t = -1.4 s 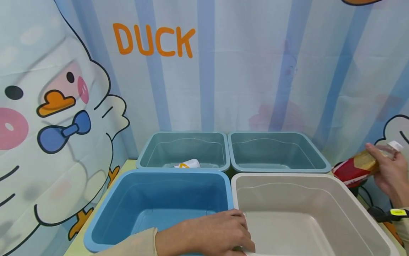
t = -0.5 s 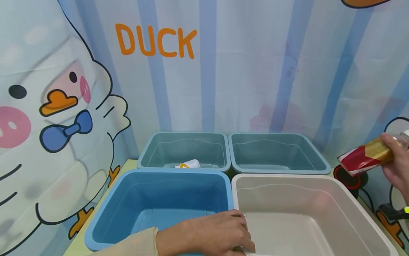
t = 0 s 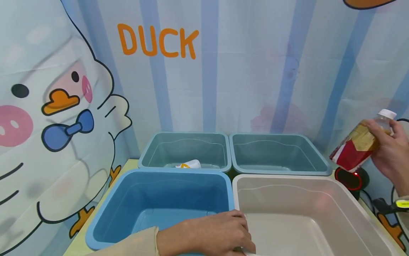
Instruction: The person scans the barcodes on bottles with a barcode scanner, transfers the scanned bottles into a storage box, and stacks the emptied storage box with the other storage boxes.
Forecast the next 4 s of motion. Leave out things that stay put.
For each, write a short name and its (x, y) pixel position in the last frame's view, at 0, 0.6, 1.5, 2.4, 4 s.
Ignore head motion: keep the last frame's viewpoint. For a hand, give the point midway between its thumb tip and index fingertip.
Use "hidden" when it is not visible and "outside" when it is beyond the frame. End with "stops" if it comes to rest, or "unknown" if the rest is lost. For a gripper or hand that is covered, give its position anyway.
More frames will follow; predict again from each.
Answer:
bottle with red and gold label and white cap: hidden (324, 136) (272, 149) (270, 155) (271, 165)

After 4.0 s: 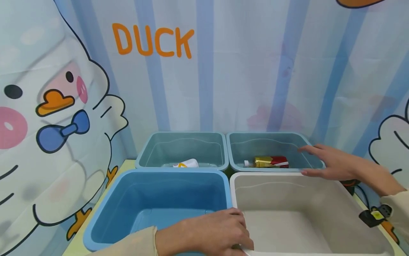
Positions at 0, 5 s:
beige plastic storage box: (297, 218) (246, 159)
left hand: (249, 244) (170, 123)
right hand: (291, 160) (320, 131)

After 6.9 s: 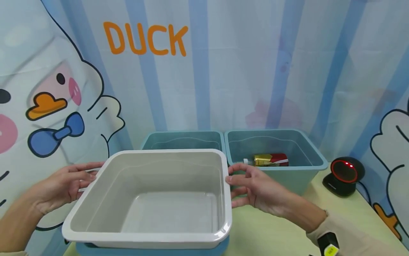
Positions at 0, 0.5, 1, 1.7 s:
beige plastic storage box: (160, 198) (163, 204) (163, 205) hidden
left hand: (108, 166) (113, 172) (114, 173) unknown

